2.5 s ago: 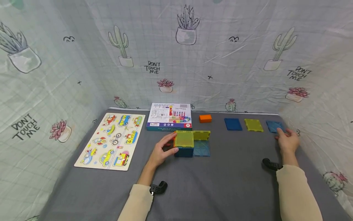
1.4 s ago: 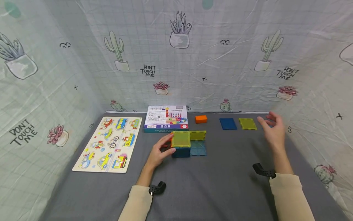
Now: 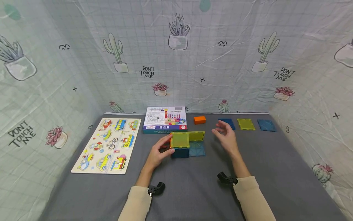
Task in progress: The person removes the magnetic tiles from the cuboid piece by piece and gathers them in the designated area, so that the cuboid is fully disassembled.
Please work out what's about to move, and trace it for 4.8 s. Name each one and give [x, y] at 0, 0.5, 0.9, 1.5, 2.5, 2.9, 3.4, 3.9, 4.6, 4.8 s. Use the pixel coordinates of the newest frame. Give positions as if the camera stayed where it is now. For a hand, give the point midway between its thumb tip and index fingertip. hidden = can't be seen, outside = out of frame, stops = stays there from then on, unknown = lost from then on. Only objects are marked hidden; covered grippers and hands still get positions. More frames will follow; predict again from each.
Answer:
yellow square magnetic tile: [196, 136] [196, 136] [196, 136] [196, 136] [202, 131] [202, 132] [205, 130] [213, 134] [230, 140] [233, 141]
right hand: [215, 125] [205, 134] [201, 137] [202, 136] [206, 135] [207, 134] [211, 132] [219, 135] [237, 140] [240, 141]

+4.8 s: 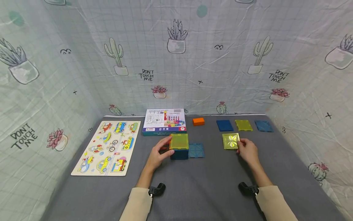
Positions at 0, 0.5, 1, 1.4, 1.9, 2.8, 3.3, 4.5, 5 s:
right hand: [238, 141] [238, 141] [238, 142] [238, 143] [238, 142] [230, 136] [218, 137] [203, 143] [201, 145]

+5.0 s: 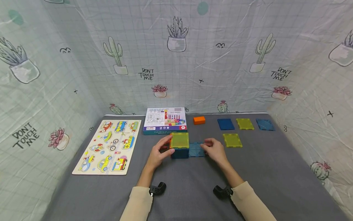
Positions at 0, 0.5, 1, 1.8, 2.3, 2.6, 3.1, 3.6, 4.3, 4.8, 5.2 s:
light blue square magnetic tile: [196, 149] [197, 149] [196, 148] [196, 148] [197, 148] [197, 148] [199, 147] [199, 145] [217, 135] [237, 134] [249, 136]
right hand: [202, 144] [203, 142] [200, 147] [200, 149] [200, 148] [201, 148] [204, 143] [204, 143] [222, 135] [245, 134] [257, 136]

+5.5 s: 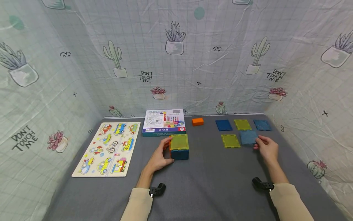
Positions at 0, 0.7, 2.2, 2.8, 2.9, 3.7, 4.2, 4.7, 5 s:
right hand: [257, 138] [258, 140] [250, 131] [230, 128] [226, 129] [198, 136] [187, 143] [185, 145] [185, 145]

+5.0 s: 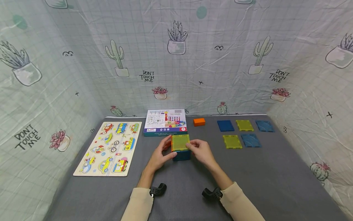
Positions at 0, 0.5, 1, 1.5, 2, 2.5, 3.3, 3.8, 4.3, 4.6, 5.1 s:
yellow square magnetic tile: [181, 142] [181, 142] [181, 142] [183, 141] [187, 138] [194, 135] [212, 133] [231, 129] [251, 129] [260, 133] [272, 136]
right hand: [186, 145] [186, 145] [186, 145] [188, 143] [192, 139] [199, 136] [218, 134] [239, 131] [260, 133] [267, 136] [280, 140]

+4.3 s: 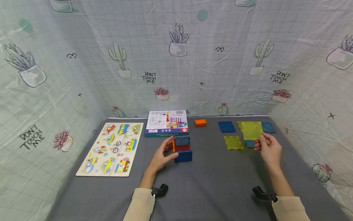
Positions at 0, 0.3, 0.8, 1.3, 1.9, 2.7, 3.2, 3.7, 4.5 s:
yellow square magnetic tile: [252, 130] [261, 133] [273, 137] [275, 141] [275, 142] [272, 142] [272, 142] [269, 142] [269, 142]
right hand: [261, 134] [269, 137] [281, 141] [286, 145] [285, 145] [284, 149] [285, 146] [283, 141] [267, 130]

